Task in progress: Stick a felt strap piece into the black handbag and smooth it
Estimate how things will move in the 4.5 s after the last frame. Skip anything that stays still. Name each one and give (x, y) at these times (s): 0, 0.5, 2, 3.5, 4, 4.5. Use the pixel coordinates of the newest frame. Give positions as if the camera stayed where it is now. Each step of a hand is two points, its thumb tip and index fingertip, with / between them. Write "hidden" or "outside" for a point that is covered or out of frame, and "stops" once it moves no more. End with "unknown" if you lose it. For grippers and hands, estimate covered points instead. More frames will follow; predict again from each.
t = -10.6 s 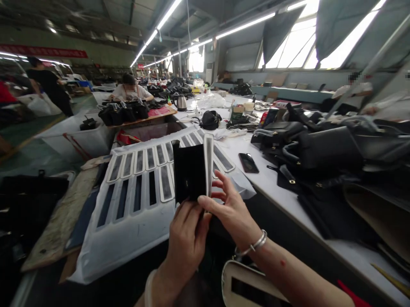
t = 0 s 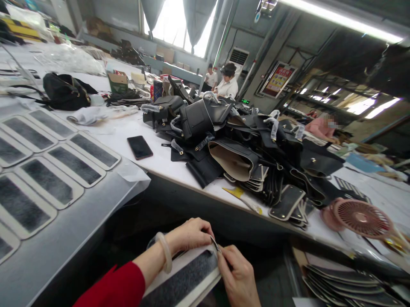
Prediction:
black handbag: (211, 297) (179, 262) (169, 259) hidden hidden (165, 262)
left hand: (209, 241)/(213, 243) (209, 242)/(214, 243) (200, 250)/(212, 238) unknown
right hand: (217, 253)/(211, 254) (218, 254)/(210, 255) (211, 245)/(205, 239) unknown

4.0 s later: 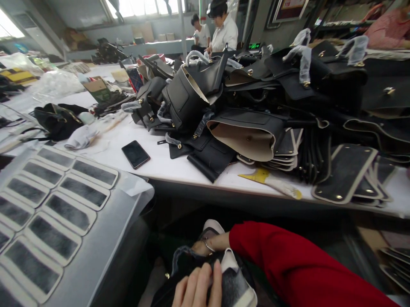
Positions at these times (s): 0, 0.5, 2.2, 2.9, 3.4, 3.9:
gray felt piece with cream border: hidden (207, 302) outside outside outside outside
black handbag: hidden (184, 280) outside (167, 299) outside (175, 302)

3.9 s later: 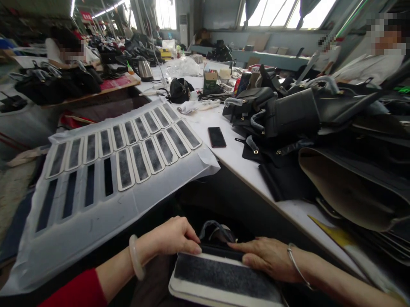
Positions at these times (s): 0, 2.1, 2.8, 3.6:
black handbag: (221, 249) (226, 256) (229, 258) (223, 253)
left hand: (197, 253)/(200, 251) (261, 292)/(257, 302) (246, 299)/outside (194, 286)/(192, 285)

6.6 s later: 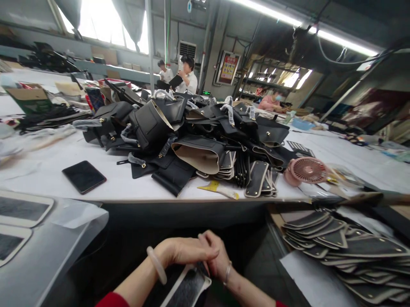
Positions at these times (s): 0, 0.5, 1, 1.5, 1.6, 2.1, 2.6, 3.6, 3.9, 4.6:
gray felt piece with cream border: (187, 287) outside outside outside outside (180, 304) (180, 299) outside outside (177, 305)
black handbag: (172, 283) outside (158, 305) (158, 303) (158, 303) (160, 299) (161, 297) outside outside outside
yellow scraper tool: (215, 188) (218, 193) (224, 294) (221, 299) (221, 298) (216, 300) (212, 299) outside outside (215, 268)
left hand: (220, 248)/(215, 284) (209, 301)/(215, 276) (208, 296)/(214, 266) (207, 288)/(215, 258) (206, 288)/(215, 258) (203, 288)/(215, 255) (200, 281)/(215, 251) (209, 284)/(208, 252) (208, 289)/(206, 243) (190, 256)/(196, 252)
right hand: (207, 224)/(204, 233) (232, 205)/(224, 200) (234, 302)/(229, 303) (222, 290)/(226, 302) (222, 290)/(225, 301) (216, 291)/(220, 306) (209, 289)/outside (189, 298)/outside outside (206, 269)/(194, 265)

